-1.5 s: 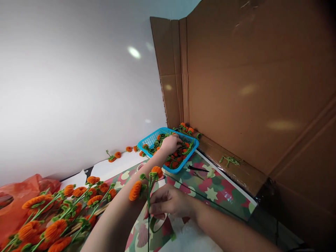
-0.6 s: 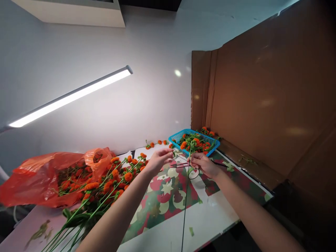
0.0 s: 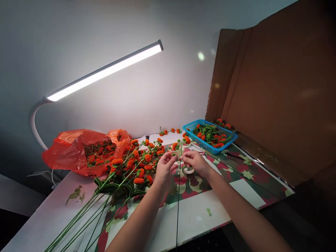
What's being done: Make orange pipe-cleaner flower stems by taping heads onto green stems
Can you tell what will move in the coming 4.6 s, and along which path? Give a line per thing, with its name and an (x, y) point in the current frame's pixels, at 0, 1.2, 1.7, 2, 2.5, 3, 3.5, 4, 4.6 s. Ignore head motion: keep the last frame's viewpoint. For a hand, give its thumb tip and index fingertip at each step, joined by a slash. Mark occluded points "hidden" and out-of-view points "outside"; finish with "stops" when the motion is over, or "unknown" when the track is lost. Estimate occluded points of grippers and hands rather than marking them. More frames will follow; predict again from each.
small green pipe-cleaner sprig: (174, 153) (179, 156) (180, 153) (180, 153) (185, 154) hidden hidden hidden hidden
left hand: (177, 157)/(173, 154) (181, 158)/(179, 158) (186, 162)/(183, 158) (184, 160)/(182, 157) (186, 163)/(185, 160) (185, 160)/(185, 159) (184, 160)/(184, 166) stops
right hand: (179, 157)/(184, 163) (180, 157)/(182, 163) (182, 155)/(182, 162) (182, 156)/(183, 163) (187, 161)/(186, 161) (183, 158)/(182, 159) stops

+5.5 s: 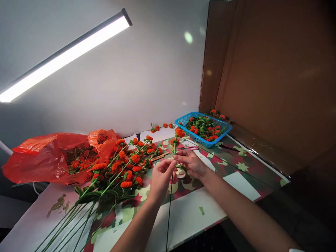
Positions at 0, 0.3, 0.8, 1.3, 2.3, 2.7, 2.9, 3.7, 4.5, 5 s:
roll of green floral tape: (180, 172) (177, 173) (184, 174) (181, 176) (183, 176) (182, 180) (182, 176) (185, 172) (187, 173) (187, 170)
left hand: (177, 161)/(176, 165) (173, 161)/(173, 167) (177, 163)/(177, 168) (174, 162)/(176, 168) (181, 166)/(180, 169) (177, 165)/(180, 169) (179, 166)/(180, 170) (180, 168)/(179, 171) (179, 166)/(181, 169) (179, 165)/(181, 168)

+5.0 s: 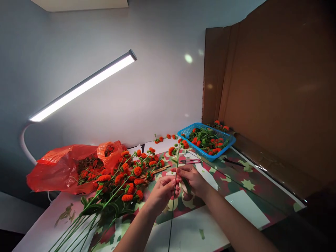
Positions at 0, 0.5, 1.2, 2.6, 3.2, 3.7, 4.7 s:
green stem with orange flower heads: (176, 178) (188, 168) (188, 164) (186, 176) (180, 177) (186, 180) (184, 177)
roll of green floral tape: (186, 186) (191, 175) (192, 174) (192, 178) (189, 183) (191, 183) (191, 178)
orange pipe-cleaner flower head: (161, 139) (161, 139) (161, 139) (161, 139) (185, 168) (183, 169) (178, 154)
left hand: (178, 180)/(180, 184) (174, 147)/(172, 144) (165, 133)/(162, 131) (175, 175)/(176, 171) (184, 172)/(184, 174) (183, 174)/(188, 177) (182, 167)/(180, 166)
right hand: (176, 168)/(173, 173) (188, 162)/(187, 167) (187, 160)/(186, 164) (184, 161)/(184, 166) (184, 163)/(185, 171) (186, 165)/(188, 168) (184, 162)/(187, 166)

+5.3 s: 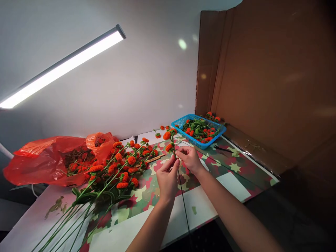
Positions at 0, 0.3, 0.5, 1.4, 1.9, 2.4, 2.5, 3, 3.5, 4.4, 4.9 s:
roll of green floral tape: (183, 167) (181, 165) (181, 167) (181, 172) (184, 168) (182, 169) (182, 169) (180, 172) (179, 173) (178, 174) (179, 171)
orange pipe-cleaner flower head: (169, 147) (168, 146) (167, 146) (173, 146) (176, 143) (178, 144) (178, 144) (172, 143) (176, 144) (175, 143) (172, 143)
left hand: (179, 160)/(175, 155) (178, 159)/(173, 155) (178, 160)/(174, 155) (177, 163)/(168, 163) (177, 161)/(176, 165) (177, 160)/(177, 160) (176, 160)/(176, 163) (178, 161)/(177, 163) (176, 160)/(176, 163) stops
right hand: (175, 152)/(178, 156) (174, 152)/(177, 156) (174, 152)/(177, 157) (176, 156)/(177, 159) (174, 155)/(175, 159) (174, 155)/(175, 159) (173, 155)/(175, 159) (173, 155)/(176, 159) (172, 154)/(172, 157) (172, 155)/(170, 157) (174, 155)/(176, 159)

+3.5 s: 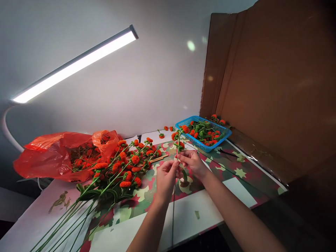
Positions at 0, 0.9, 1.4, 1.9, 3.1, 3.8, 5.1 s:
roll of green floral tape: (183, 175) (182, 176) (183, 173) (184, 174) (186, 178) (185, 182) (183, 172)
orange pipe-cleaner flower head: (181, 146) (180, 145) (177, 144) (186, 145) (178, 142) (187, 145) (186, 141)

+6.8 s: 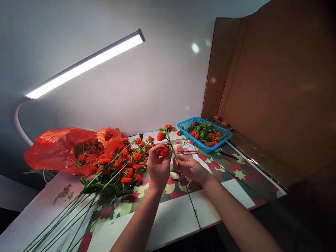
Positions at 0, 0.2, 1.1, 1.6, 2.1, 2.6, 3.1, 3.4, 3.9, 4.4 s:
roll of green floral tape: (174, 174) (175, 172) (183, 169) (182, 171) (185, 174) (182, 170) stops
orange pipe-cleaner flower head: (164, 150) (165, 145) (185, 138) (180, 139) (180, 141) (180, 138) (178, 145) (175, 148) (175, 151) (177, 144)
left hand: (172, 151)/(163, 148) (172, 155)/(165, 151) (181, 163)/(181, 169) (177, 165)/(179, 171) (179, 163)/(178, 165) (179, 164)/(179, 169) (176, 152)/(175, 149) (175, 153)/(175, 152) (174, 154)/(180, 151) (178, 164)/(176, 165)
right hand: (177, 161)/(177, 165) (177, 159)/(177, 161) (179, 155)/(180, 158) (180, 156)/(179, 159) (177, 155)/(176, 157) (177, 156)/(176, 159) (172, 162)/(174, 165) (172, 165)/(173, 167) (171, 166)/(173, 169) (174, 160)/(177, 165)

